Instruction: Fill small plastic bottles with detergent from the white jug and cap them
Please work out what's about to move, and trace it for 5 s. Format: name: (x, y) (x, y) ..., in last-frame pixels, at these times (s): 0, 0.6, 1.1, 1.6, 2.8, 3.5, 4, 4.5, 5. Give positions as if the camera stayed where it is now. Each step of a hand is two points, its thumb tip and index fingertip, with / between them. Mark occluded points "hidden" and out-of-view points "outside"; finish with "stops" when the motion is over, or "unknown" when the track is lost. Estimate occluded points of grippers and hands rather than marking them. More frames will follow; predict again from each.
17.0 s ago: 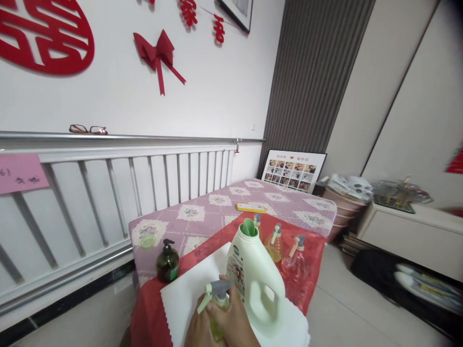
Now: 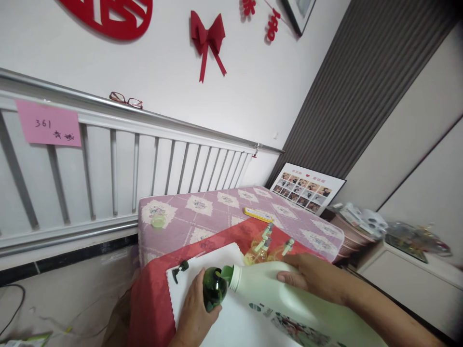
right hand: (276, 273)/(288, 281) (275, 270)/(283, 277) (275, 270)/(282, 277) (273, 268)/(278, 274) (271, 265)/(278, 273) stops

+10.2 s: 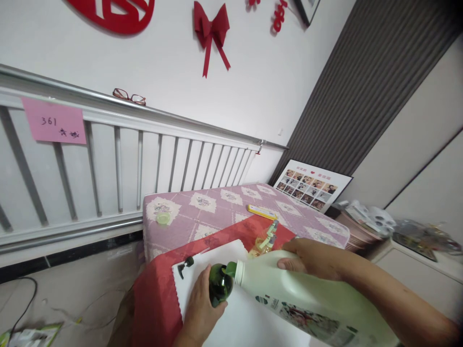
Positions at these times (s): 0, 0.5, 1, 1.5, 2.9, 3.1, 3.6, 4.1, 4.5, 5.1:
white detergent jug: (305, 299) (305, 300) (305, 300) (305, 299) (305, 299) (305, 299) (305, 300) (303, 297) (300, 293) (298, 292)

